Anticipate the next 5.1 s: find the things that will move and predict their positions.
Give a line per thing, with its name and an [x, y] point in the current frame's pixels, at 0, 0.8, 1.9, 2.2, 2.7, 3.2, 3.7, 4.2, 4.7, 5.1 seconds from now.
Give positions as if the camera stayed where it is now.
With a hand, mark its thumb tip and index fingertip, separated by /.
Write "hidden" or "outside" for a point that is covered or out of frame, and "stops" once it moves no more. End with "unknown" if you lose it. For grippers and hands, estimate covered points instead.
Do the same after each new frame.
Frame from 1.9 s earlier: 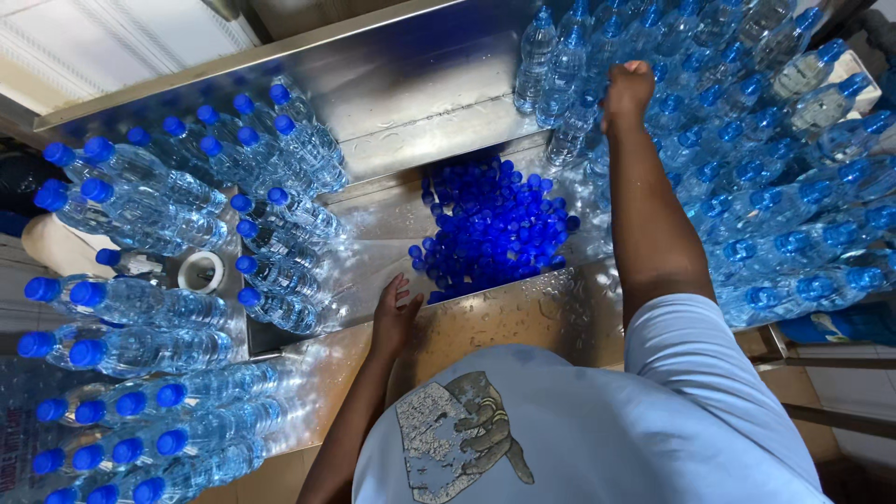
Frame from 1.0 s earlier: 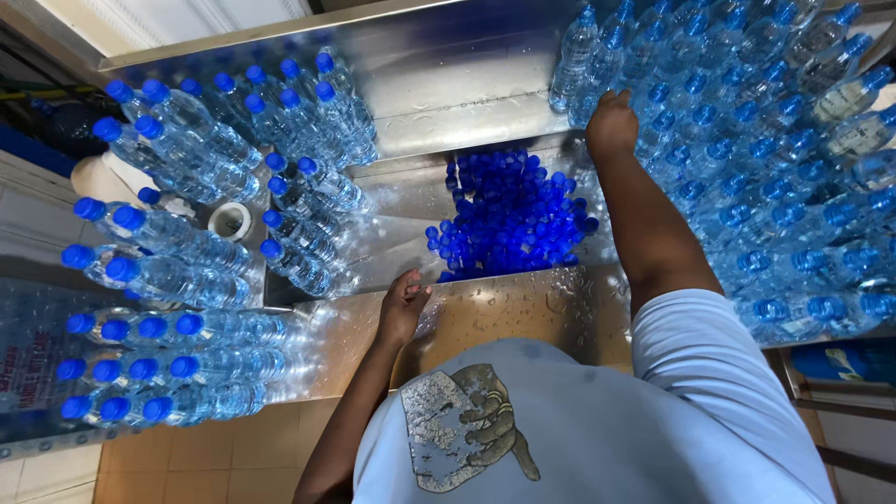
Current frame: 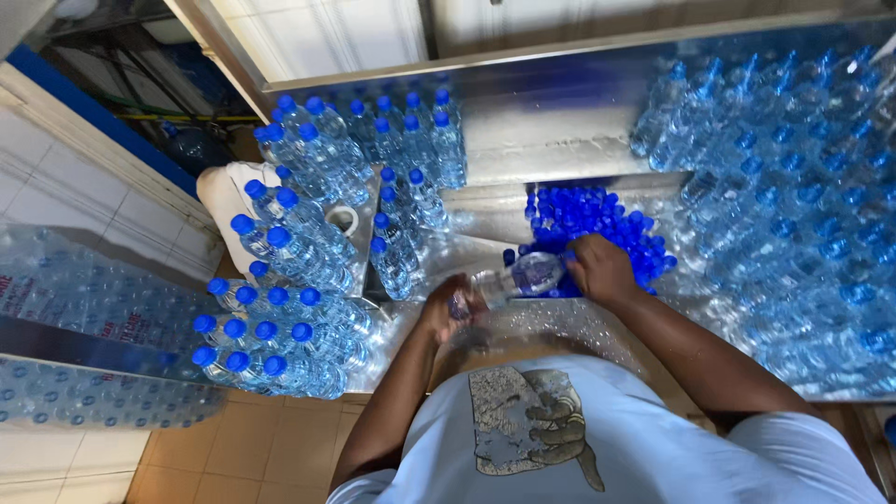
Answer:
clear water bottle with blue cap: [511, 281] [493, 291] [460, 198] [455, 187] stops
clear water bottle with blue cap: hidden hidden hidden hidden hidden [683, 137] [674, 126] [528, 267] [510, 285] [494, 271]
left hand: [459, 267]/[465, 279] [462, 280]/[465, 295] [440, 207]/[449, 206] [448, 214]/[441, 210] [471, 233]/[467, 218] [531, 278]/[534, 267] [492, 282]/[490, 270] [530, 267]/[501, 224] [484, 270]/[478, 272] [447, 253]/[456, 272]
right hand: [563, 258]/[569, 248] [536, 284]/[537, 263] [450, 187]/[473, 179] [457, 189]/[476, 194] [508, 259]/[512, 249] [661, 116]/[684, 101] [685, 85]/[691, 76] [554, 227]/[549, 221] [555, 259]/[541, 262] [546, 233]/[546, 220]

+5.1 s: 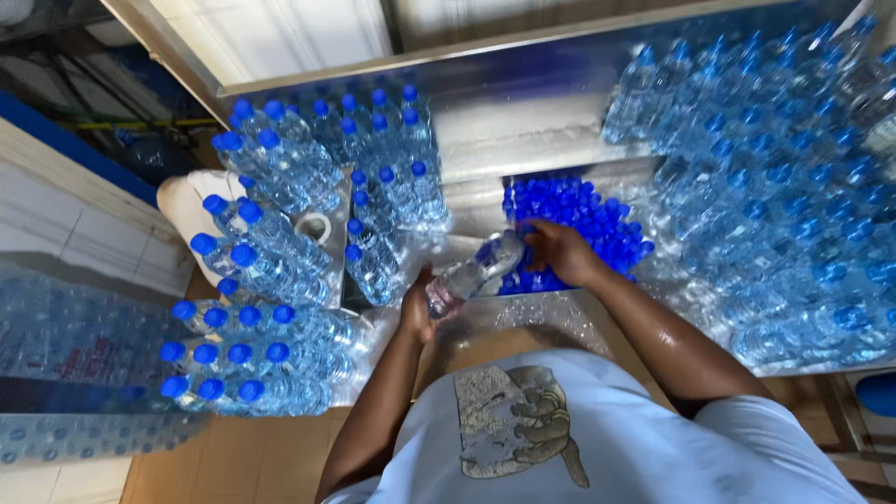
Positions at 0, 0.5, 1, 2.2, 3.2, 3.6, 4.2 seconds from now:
clear water bottle with blue cap: [476, 273] [489, 300] [452, 241] [395, 211] stops
clear water bottle with blue cap: hidden hidden hidden [609, 103] [485, 261] [459, 287] [458, 270]
left hand: [425, 260]/[437, 277] [451, 286]/[457, 302] [443, 275]/[409, 248] [470, 279]/[468, 271] [434, 262]/[441, 258] [419, 284]/[431, 298] [423, 269]/[420, 271]
right hand: [527, 234]/[526, 220] [535, 261]/[539, 259] [476, 208]/[476, 201] [581, 110]/[589, 109] [524, 206]/[514, 215] [497, 238]/[494, 225] [501, 235]/[511, 249]

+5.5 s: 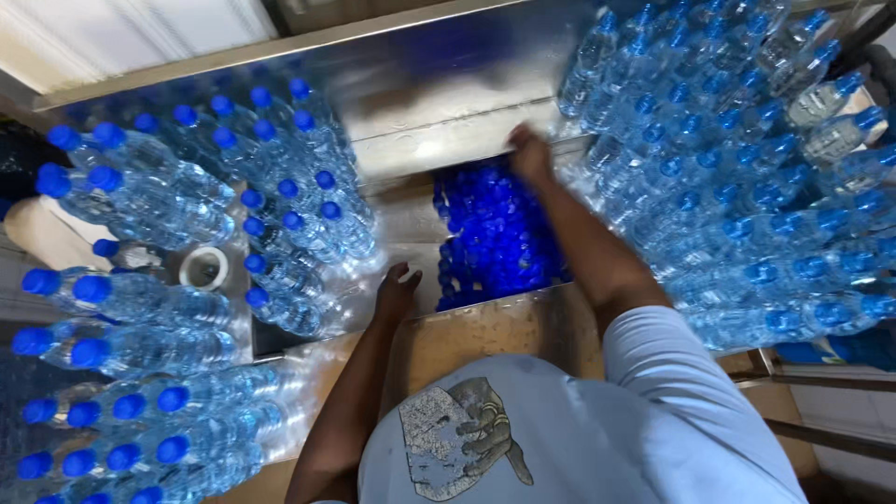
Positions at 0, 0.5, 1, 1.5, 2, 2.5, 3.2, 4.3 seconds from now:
clear water bottle with blue cap: hidden [587, 98] [430, 273] [400, 304] [386, 321] [320, 287] [296, 276] [296, 276]
left hand: [418, 271]/[402, 264] [420, 273]/[410, 269] [369, 270]/[392, 271] [347, 312]/[358, 319] [336, 314]/[346, 323] [347, 333]/[308, 315] [384, 304]/[373, 292] [398, 313]/[390, 299]
right hand: [520, 130]/[510, 133] [595, 52]/[595, 43] [472, 228]/[458, 221] [433, 252]/[450, 256] [432, 280]/[441, 280] [316, 255]/[332, 247] [431, 295]/[439, 291] [551, 56]/[558, 34]

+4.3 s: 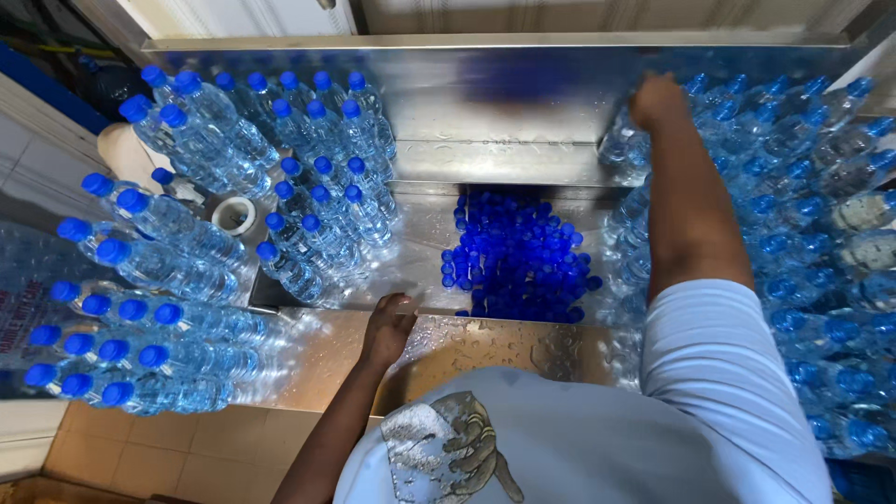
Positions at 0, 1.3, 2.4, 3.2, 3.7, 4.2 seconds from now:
clear water bottle with blue cap: [626, 137] [390, 326] [424, 326] [379, 307] [395, 321] [333, 288]
left hand: [417, 312]/[413, 297] [398, 355]/[385, 306] [421, 352]/[426, 305] [387, 303]/[390, 297] [392, 345]/[397, 324] [362, 311]/[323, 280]
right hand: [634, 103]/[647, 83] [428, 306]/[421, 285] [445, 275]/[455, 271] [435, 272]/[437, 286] [417, 292]/[431, 296] [319, 261]/[331, 248]

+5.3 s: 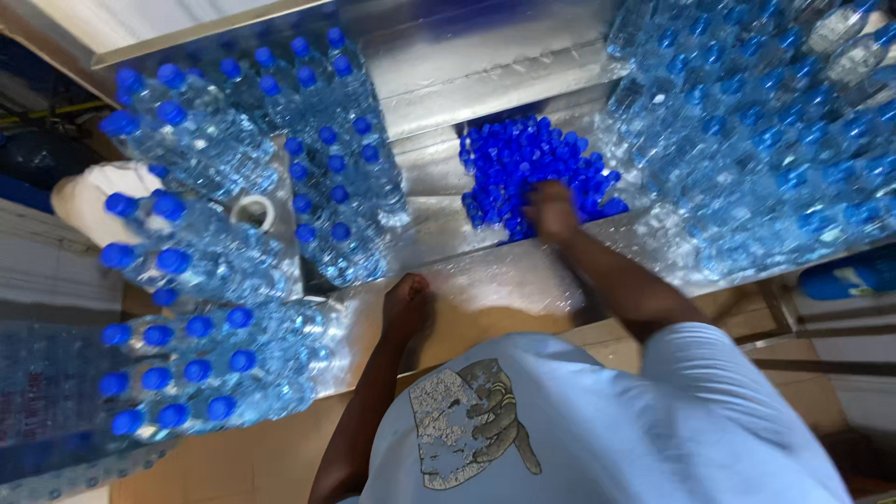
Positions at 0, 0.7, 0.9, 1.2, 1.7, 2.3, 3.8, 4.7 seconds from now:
clear water bottle with blue cap: hidden hidden hidden hidden [687, 217] [604, 233] [403, 227] [386, 209]
left hand: [425, 292]/[429, 287] [447, 251]/[452, 248] [441, 244]/[444, 241] [467, 230]/[464, 213] [638, 207]/[619, 184] [535, 208]/[561, 231] [404, 258]/[390, 253] [458, 247]/[459, 238]
right hand: [516, 210]/[522, 196] [464, 208]/[463, 209] [481, 202]/[477, 199] [500, 216]/[498, 205] [709, 190]/[701, 192] [667, 208]/[664, 200] [396, 205]/[392, 195] [500, 192]/[496, 178]

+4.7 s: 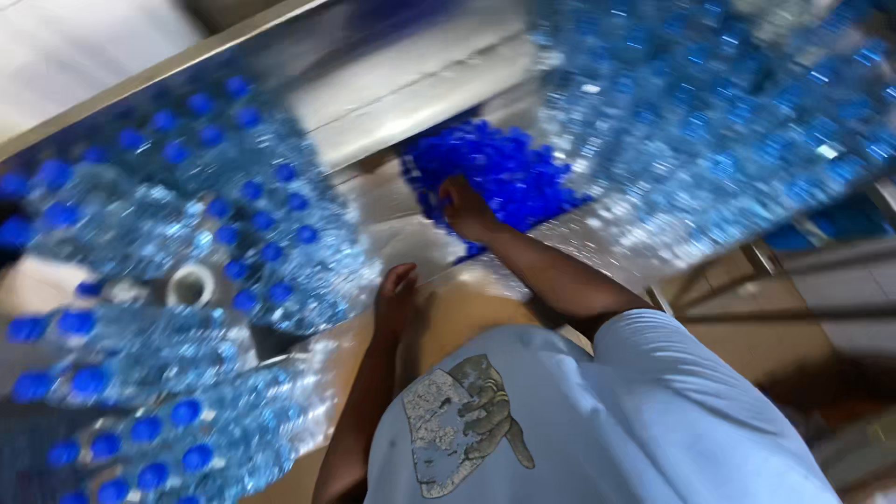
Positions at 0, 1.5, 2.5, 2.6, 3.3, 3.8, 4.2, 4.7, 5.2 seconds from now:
clear water bottle with blue cap: hidden [434, 308] [353, 289] [335, 290] [338, 289] [338, 289] [338, 289] [338, 289] hidden
clear water bottle with blue cap: hidden hidden hidden hidden hidden [621, 185] [645, 169] [500, 237] [432, 288]
blue bottle cap: hidden hidden hidden hidden hidden [644, 147] [611, 168] [567, 195] [459, 233]
left hand: [415, 273]/[416, 262] [388, 295]/[400, 306] [355, 316]/[328, 304] [345, 316]/[326, 307] [406, 284]/[390, 270] [434, 270]/[435, 257] [471, 260]/[468, 244] [426, 245]/[454, 244] [381, 318]/[401, 315]
right hand: [449, 207]/[442, 194] [473, 249]/[469, 227] [376, 232]/[395, 242] [340, 259]/[352, 247] [441, 222]/[440, 215] [626, 152]/[621, 140] [660, 124]/[668, 127] [558, 188]/[553, 184] [456, 229]/[459, 222]

